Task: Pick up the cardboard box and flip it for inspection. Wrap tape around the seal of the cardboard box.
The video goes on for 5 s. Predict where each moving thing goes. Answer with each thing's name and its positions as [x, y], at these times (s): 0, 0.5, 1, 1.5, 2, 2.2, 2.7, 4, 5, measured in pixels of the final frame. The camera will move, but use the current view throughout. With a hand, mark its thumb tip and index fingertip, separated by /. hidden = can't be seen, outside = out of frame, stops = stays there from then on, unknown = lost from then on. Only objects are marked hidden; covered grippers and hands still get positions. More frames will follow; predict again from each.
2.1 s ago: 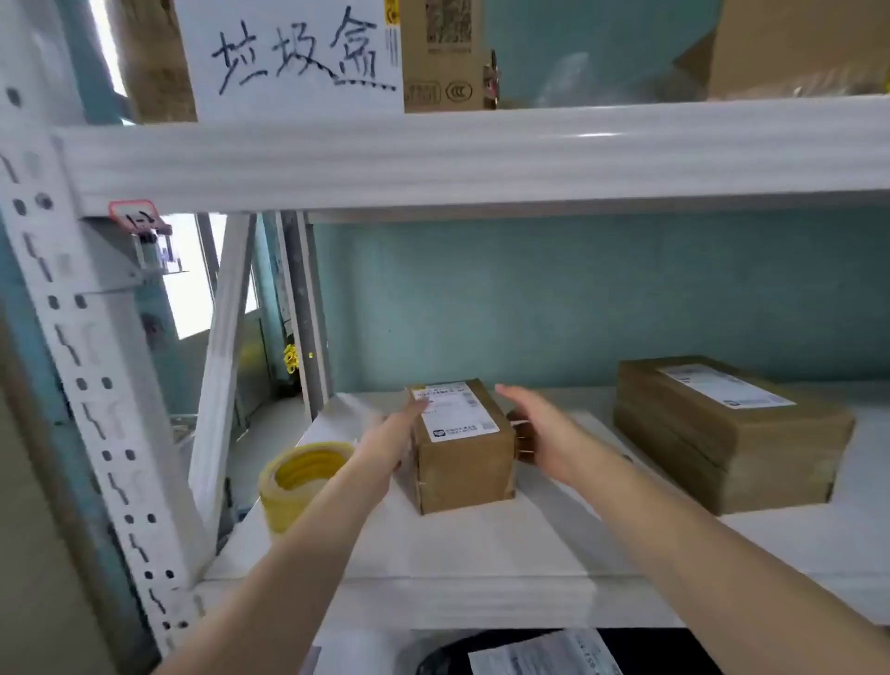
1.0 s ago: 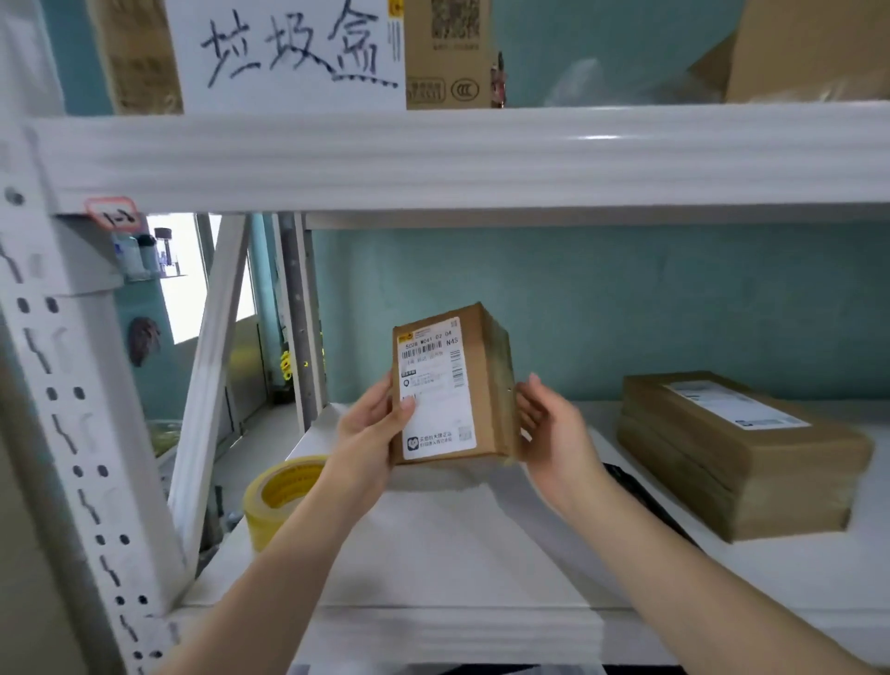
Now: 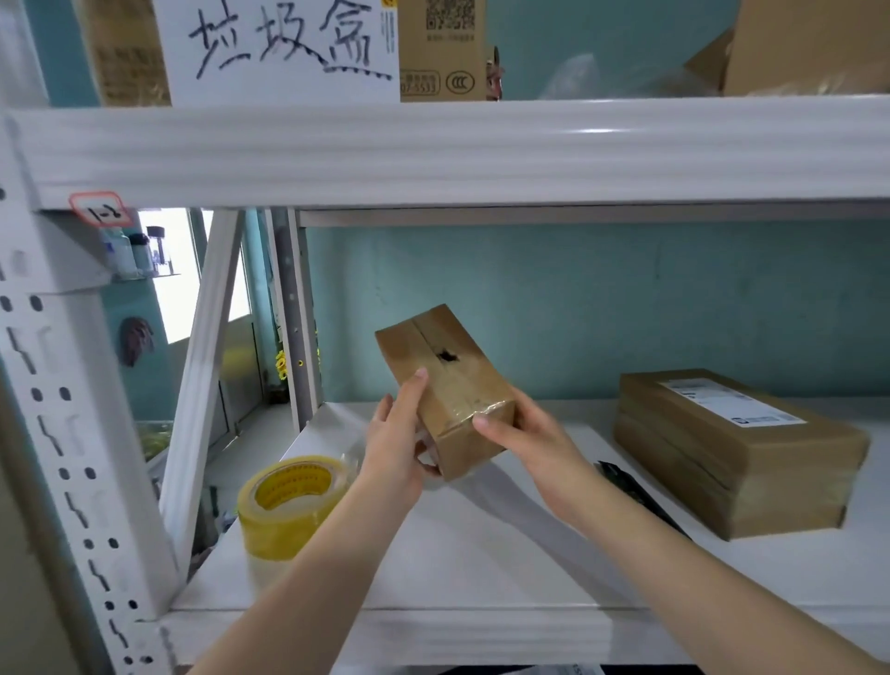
small cardboard box with shipping label: [446, 391] [453, 424] [461, 458] stops
yellowish roll of packing tape: [295, 507] [295, 507] [295, 507] [296, 510] [310, 484] [318, 443] [349, 388] [367, 373] [296, 362]
left hand: [432, 374]/[433, 391] [421, 357]/[403, 383] [430, 411]/[401, 416] [353, 434]/[325, 419] [314, 523]/[267, 509] [318, 499]/[268, 496] [358, 438]/[318, 443] [388, 408]/[345, 400] [350, 378]/[346, 389]
right hand: [471, 419]/[471, 380] [511, 407]/[494, 395] [519, 405]/[508, 383] [551, 353]/[527, 343] [436, 378]/[421, 375] [365, 406]/[361, 367] [393, 364]/[395, 361] [488, 365]/[492, 358] [470, 357]/[458, 346]

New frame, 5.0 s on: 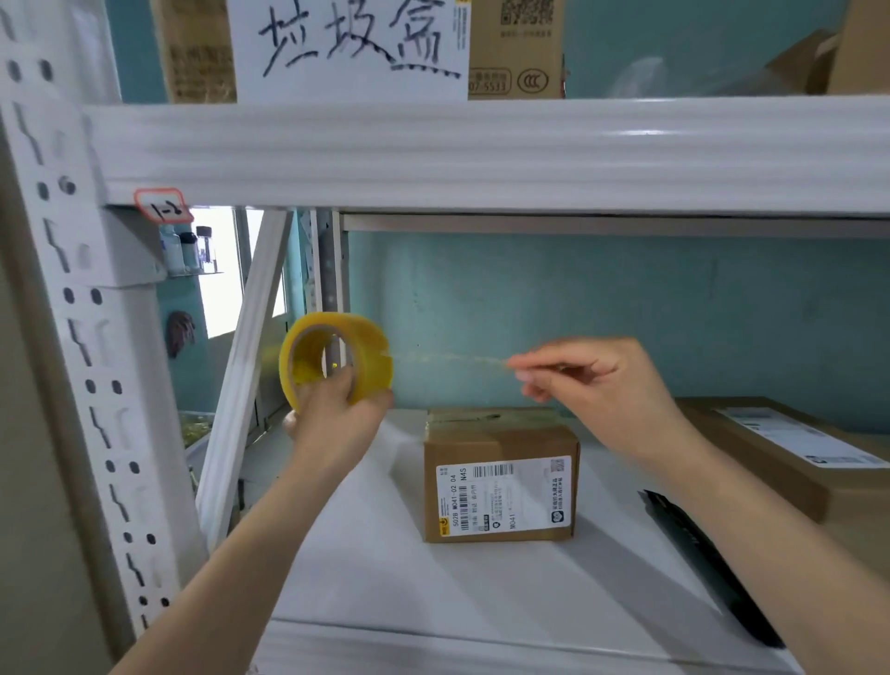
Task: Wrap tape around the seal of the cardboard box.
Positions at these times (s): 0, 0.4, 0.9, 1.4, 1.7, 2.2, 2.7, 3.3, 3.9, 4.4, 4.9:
yellowish roll of packing tape: [337, 366] [361, 388] [343, 361] [362, 343] [369, 381] [339, 387] [350, 414] [365, 425] [365, 427] [373, 428] [378, 433]
left hand: [391, 386]/[386, 397] [356, 352]/[378, 345] [393, 336]/[394, 365] [434, 345]/[421, 351] [348, 313]/[362, 327] [388, 372]/[369, 407] [400, 410]/[387, 439] [416, 409]/[404, 438] [410, 408]/[408, 429] [417, 414]/[415, 434] [420, 412]/[416, 437]
right hand: [519, 372]/[510, 360] [558, 383]/[547, 374] [563, 396]/[559, 388] [557, 405]/[558, 368] [559, 381]/[558, 342] [576, 404]/[572, 376] [575, 433]/[570, 409] [561, 463]/[548, 452] [559, 478]/[572, 461] [479, 438]/[483, 399] [485, 471]/[497, 399]

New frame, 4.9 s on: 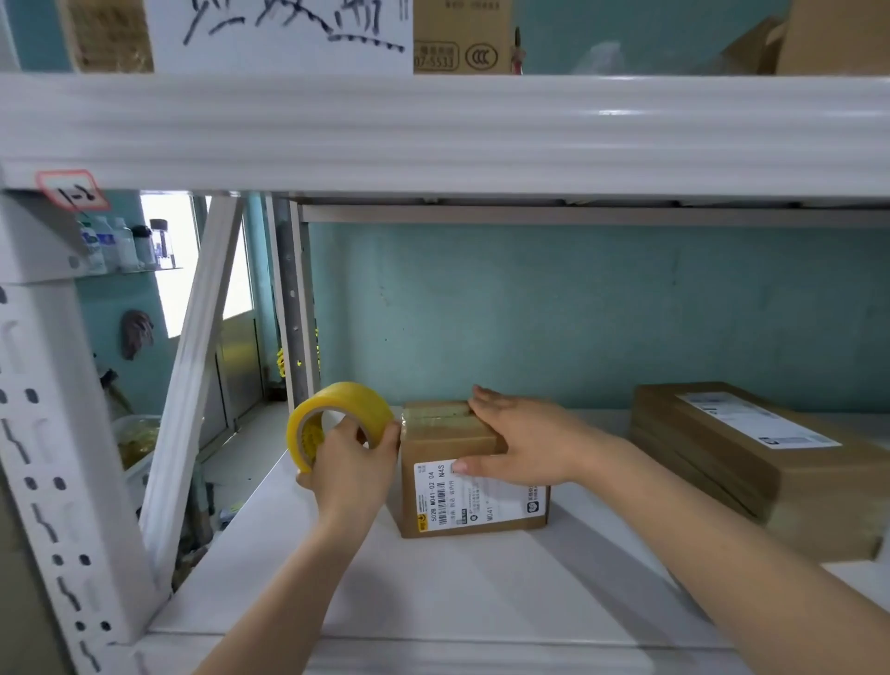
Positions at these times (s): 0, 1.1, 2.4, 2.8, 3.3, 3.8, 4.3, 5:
small cardboard box with shipping label: [473, 469] [462, 464] [476, 449] [488, 454] [488, 457] [484, 457] [489, 461] [485, 424]
yellowish roll of packing tape: [341, 433] [337, 439] [324, 407] [359, 423] [365, 419] [362, 414] [354, 421] [306, 429]
left hand: [385, 409]/[381, 435] [366, 387]/[364, 403] [370, 372]/[366, 380] [404, 398]/[399, 416] [416, 402]/[407, 419] [414, 396]/[403, 413] [355, 361]/[370, 386] [321, 375]/[322, 390]
right hand: [452, 467]/[464, 393] [418, 489]/[391, 379] [492, 438]/[505, 368] [506, 451]/[520, 383] [476, 445]/[465, 365] [445, 464]/[443, 383] [439, 454]/[417, 368] [506, 422]/[509, 346]

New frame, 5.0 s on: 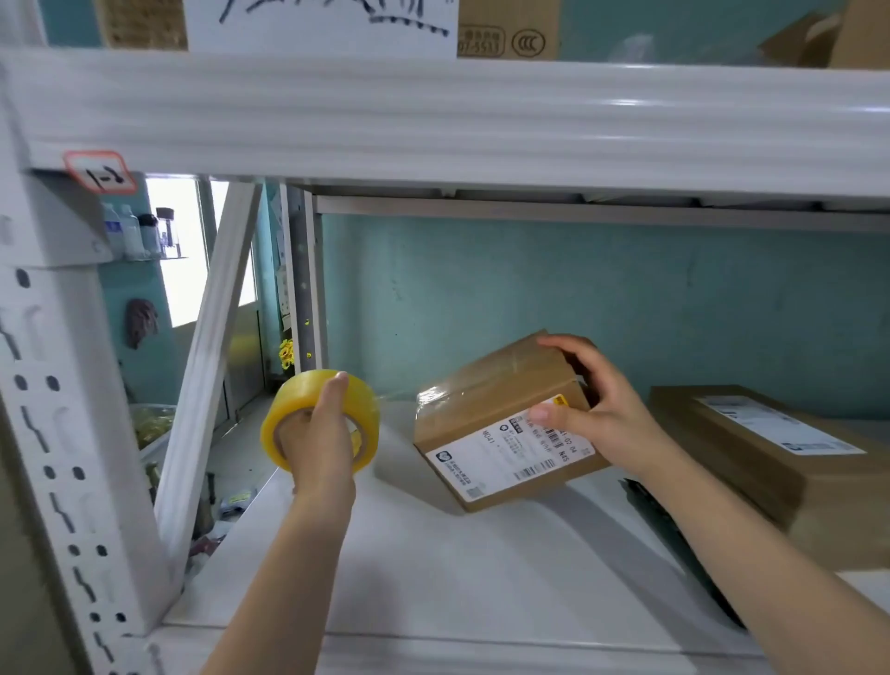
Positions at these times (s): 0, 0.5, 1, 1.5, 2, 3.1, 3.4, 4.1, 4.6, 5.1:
small cardboard box with shipping label: [509, 423] [498, 460] [504, 466] [502, 466] [508, 470] [501, 431] [493, 461] [491, 468] [501, 454] [506, 413]
yellowish roll of packing tape: [321, 423] [314, 423] [360, 416] [359, 417] [364, 436] [366, 402] [359, 409] [372, 415] [373, 409] [296, 416]
left hand: [338, 369]/[338, 384] [378, 374]/[361, 410] [421, 397]/[394, 423] [416, 408]/[401, 429] [380, 384]/[380, 406] [372, 342]/[371, 361] [388, 354]/[392, 381] [420, 378]/[415, 404] [359, 341]/[380, 363] [317, 362]/[331, 390]
right hand: [530, 422]/[531, 344] [540, 474]/[540, 403] [533, 457]/[529, 399] [445, 468]/[468, 424] [436, 472]/[420, 391] [517, 398]/[519, 341] [518, 420]/[526, 377] [454, 431]/[466, 393] [447, 457]/[422, 358] [518, 412]/[516, 322]

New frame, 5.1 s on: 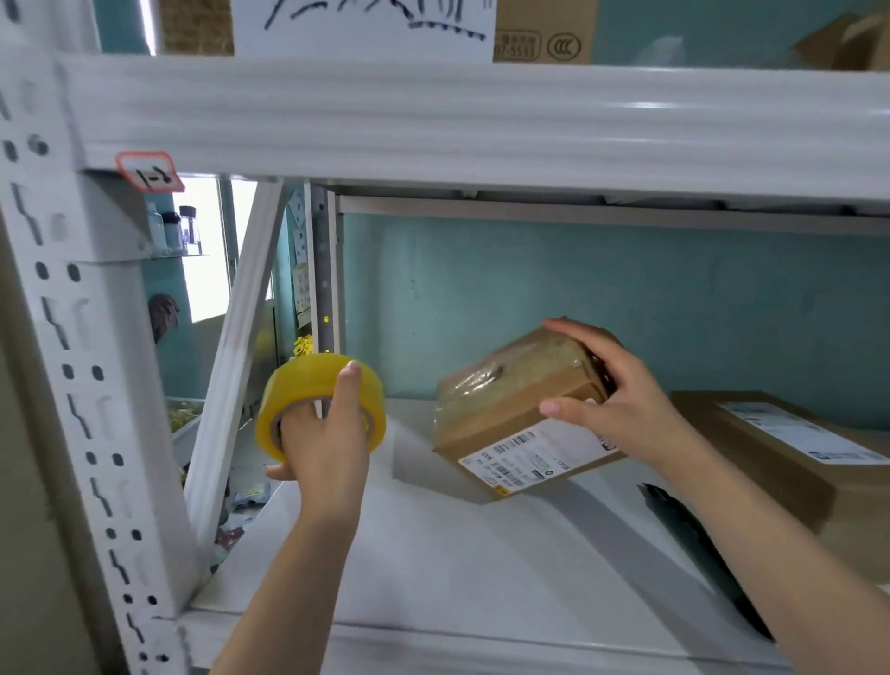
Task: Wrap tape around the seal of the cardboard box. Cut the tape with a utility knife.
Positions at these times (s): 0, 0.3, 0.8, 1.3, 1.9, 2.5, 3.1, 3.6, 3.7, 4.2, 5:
small cardboard box with shipping label: [526, 413] [517, 423] [518, 437] [502, 471] [509, 470] [520, 474] [510, 469] stops
yellowish roll of packing tape: [321, 411] [324, 416] [362, 425] [366, 439] [370, 432] [375, 433] [368, 430] [367, 428] [370, 429] [374, 429] [355, 424]
black utility knife: [702, 558] [702, 558] [702, 558] [702, 558] [702, 558] [702, 558] [702, 558] [726, 564] [727, 563] [633, 432] [474, 426]
left hand: [342, 358]/[355, 386] [347, 372]/[357, 398] [374, 387]/[379, 402] [423, 389]/[398, 419] [424, 394]/[407, 428] [412, 398]/[404, 425] [421, 405]/[401, 421] [414, 398]/[394, 410] [415, 395]/[392, 411] [383, 390]/[387, 398] [393, 387]/[391, 417]
right hand: [541, 412]/[539, 322] [548, 417]/[553, 339] [554, 418]/[562, 377] [545, 448]/[547, 421] [478, 450]/[500, 389] [440, 458]/[437, 396] [571, 355]/[575, 324] [687, 543]/[700, 531] [682, 543]/[703, 531] [578, 397]/[587, 357] [448, 421]/[458, 413]

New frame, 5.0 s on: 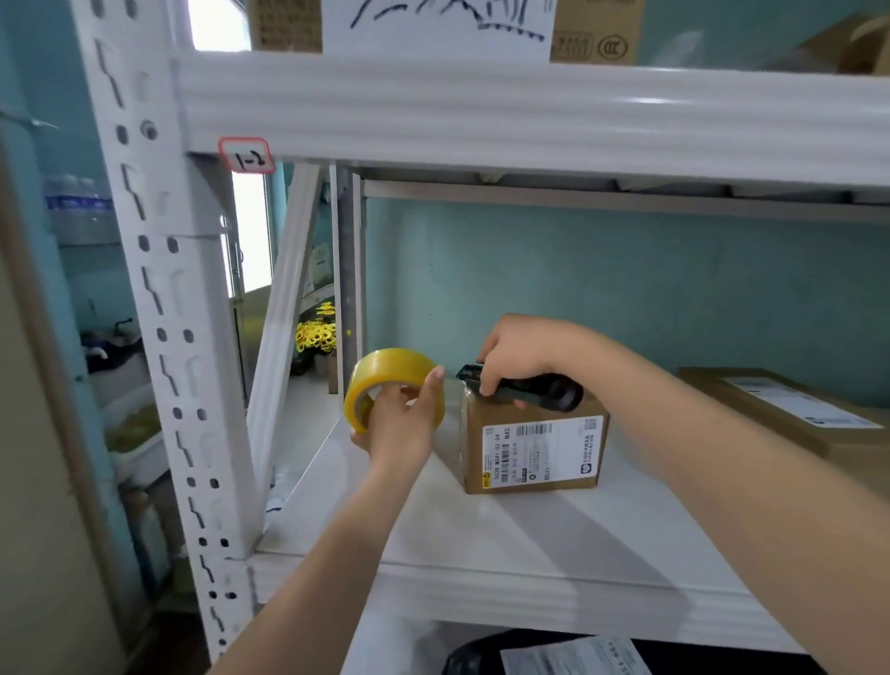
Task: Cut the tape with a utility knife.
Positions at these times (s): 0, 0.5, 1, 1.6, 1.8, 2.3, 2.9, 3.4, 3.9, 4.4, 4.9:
yellowish roll of packing tape: [394, 392] [389, 389] [388, 385] [390, 384] [379, 382] [371, 371] [439, 360] [472, 365] [505, 373] [504, 377] [503, 389]
black utility knife: [520, 385] [513, 364] [510, 360] [524, 342] [536, 341] [641, 366] [653, 493] [686, 505] [762, 530] stops
left hand: [429, 359]/[425, 388] [433, 364]/[421, 388] [438, 377]/[418, 378] [441, 379]/[422, 386] [430, 379]/[412, 383] [410, 352]/[401, 357] [413, 309]/[439, 316] [466, 317]/[492, 333] [533, 322]/[507, 332] [578, 359]/[553, 409] [563, 392]/[554, 388]
right hand: [482, 388]/[489, 383] [478, 383]/[497, 382] [478, 379]/[497, 379] [488, 372]/[493, 371] [498, 376]/[495, 380] [617, 341]/[632, 344] [621, 462]/[638, 461] [550, 346]/[535, 366] [564, 386]/[571, 366] [574, 405]/[566, 401] [582, 395]/[579, 400]

